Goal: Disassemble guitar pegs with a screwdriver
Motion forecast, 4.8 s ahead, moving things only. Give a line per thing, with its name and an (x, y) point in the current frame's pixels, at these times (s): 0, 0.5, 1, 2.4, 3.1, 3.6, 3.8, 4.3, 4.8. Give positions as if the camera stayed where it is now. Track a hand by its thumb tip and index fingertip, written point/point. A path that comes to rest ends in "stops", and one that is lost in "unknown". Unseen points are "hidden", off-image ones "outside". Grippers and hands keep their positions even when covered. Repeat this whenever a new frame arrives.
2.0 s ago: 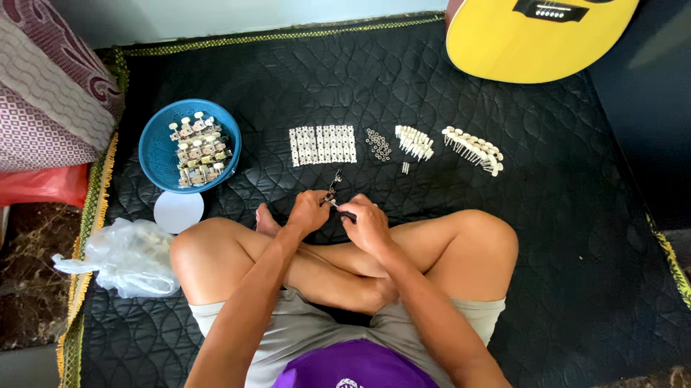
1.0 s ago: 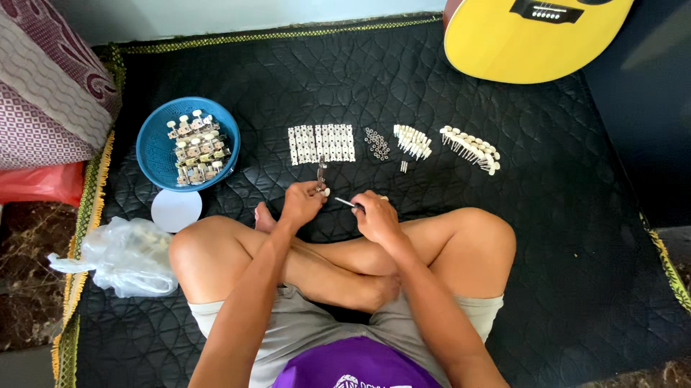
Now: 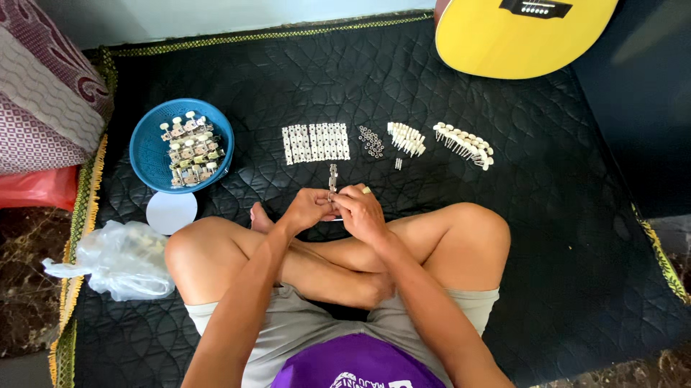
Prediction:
metal tuner base plate: (333, 183) (339, 184) (333, 176) (329, 163) (323, 167) stops
small metal gear: (331, 198) (336, 199) (368, 142) hidden hidden hidden hidden hidden hidden
white string post: hidden hidden hidden (339, 171) (385, 149) (397, 126) (393, 125) (391, 126) (387, 121)
tuning key with white button: hidden hidden (339, 193) (341, 181) (335, 180) stops
left hand: (337, 207)/(341, 198) (341, 213)/(345, 202) (335, 198)/(338, 187) (340, 188)/(343, 176) (333, 186)/(334, 176) stops
right hand: (340, 203)/(329, 199) (338, 203)/(338, 201) (369, 139)/(369, 137) (341, 177)/(335, 179) (389, 146)/(385, 140) (402, 127)/(397, 123) (397, 126)/(394, 123) (395, 130)/(394, 131) (375, 135)/(371, 134)

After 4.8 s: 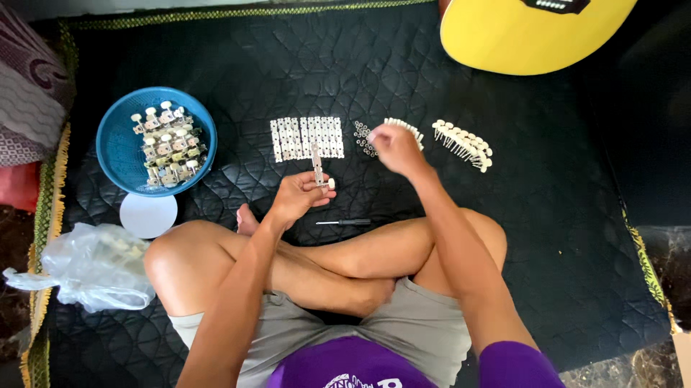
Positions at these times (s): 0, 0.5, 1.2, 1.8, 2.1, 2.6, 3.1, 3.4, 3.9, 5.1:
metal tuner base plate: (317, 165) (317, 169) (318, 176) (315, 174) (314, 173) (315, 174) (315, 174) (315, 175) (305, 171) (263, 143)
tuning key with white button: (329, 184) (330, 187) (339, 165) (471, 140) (468, 141) (462, 141) (464, 142) hidden hidden hidden
left hand: (327, 191)/(329, 178) (329, 195)/(329, 178) (330, 200)/(332, 190) (327, 197)/(328, 185) (326, 197)/(326, 185) (327, 196)/(327, 185) (326, 197)/(326, 185) (326, 194)/(326, 183) (316, 182)/(316, 173) (260, 170)/(247, 174)
right hand: (374, 138)/(370, 136) (333, 193)/(328, 178) (346, 166)/(339, 165) (472, 138)/(468, 132) (469, 143)/(464, 136) (463, 140)/(459, 136) (466, 142)/(460, 137) (429, 124)/(421, 123) (311, 184)/(304, 178) (264, 156)/(271, 156)

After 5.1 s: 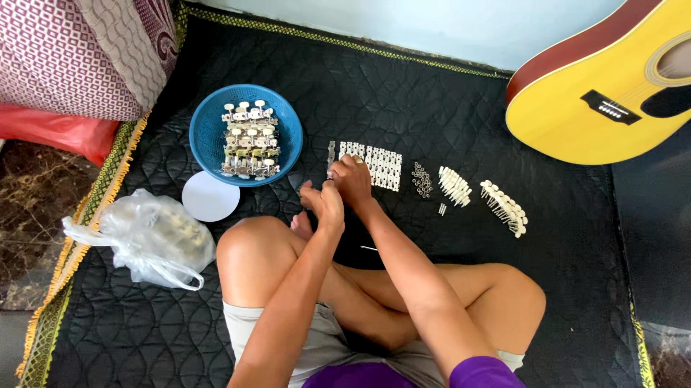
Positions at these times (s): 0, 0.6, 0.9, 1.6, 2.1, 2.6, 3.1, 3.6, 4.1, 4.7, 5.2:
three-peg guitar tuner assembly: (249, 168) (249, 168) (249, 168) (249, 168) (249, 168) (244, 166) (253, 163) (403, 212) (395, 216) (391, 219) (393, 222)
left hand: (330, 184)/(312, 184) (332, 178)/(318, 180) (330, 182)/(317, 182) (324, 180)/(338, 182) (337, 176)/(357, 182) (332, 174)/(349, 177) (338, 180)/(347, 179) (374, 200)/(376, 183) (396, 222)/(401, 198) (400, 217)/(403, 200) (398, 219)/(404, 203)
right hand: (330, 171)/(335, 173) (330, 173)/(336, 172) (325, 174)/(327, 173) (299, 144)/(294, 144) (259, 173)/(250, 160) (259, 162)/(250, 158) (276, 150)/(262, 141) (410, 214)/(408, 209) (400, 222)/(397, 215) (396, 225)/(394, 214) (410, 216)/(406, 211)

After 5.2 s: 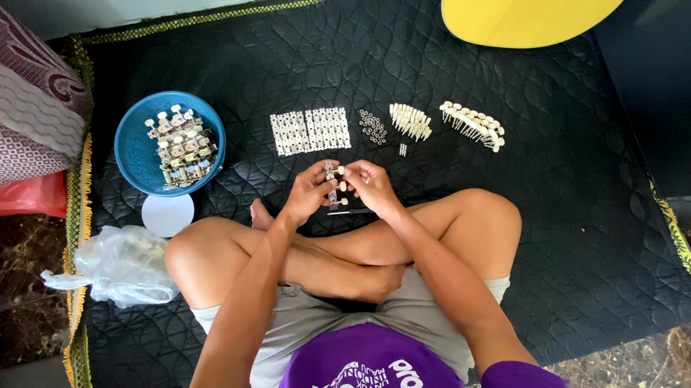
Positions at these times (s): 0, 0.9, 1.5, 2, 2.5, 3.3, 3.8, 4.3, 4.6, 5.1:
small black-handled screwdriver: (350, 211) (344, 209) (336, 174) (333, 180) (339, 189) (335, 183) (335, 180) (337, 179) stops
three-peg guitar tuner assembly: (334, 185) (320, 179) (319, 177) (319, 177) (321, 175) (318, 177) (319, 182) (322, 184) (323, 185) (327, 187)
left hand: (335, 181)/(338, 163) (317, 171)/(320, 161) (316, 170)/(319, 161) (315, 172)/(321, 161) (320, 177)/(326, 164) (319, 175)/(323, 163) (320, 177)/(324, 168) (325, 179)/(329, 171) stops
right hand: (346, 173)/(343, 170) (348, 213)/(343, 205) (340, 185)/(335, 168) (336, 188)/(327, 174) (343, 184)/(334, 185) (334, 188)/(334, 177) (346, 179)/(343, 176) (346, 179)/(341, 173) (340, 182)/(342, 171) (345, 174)/(341, 168)

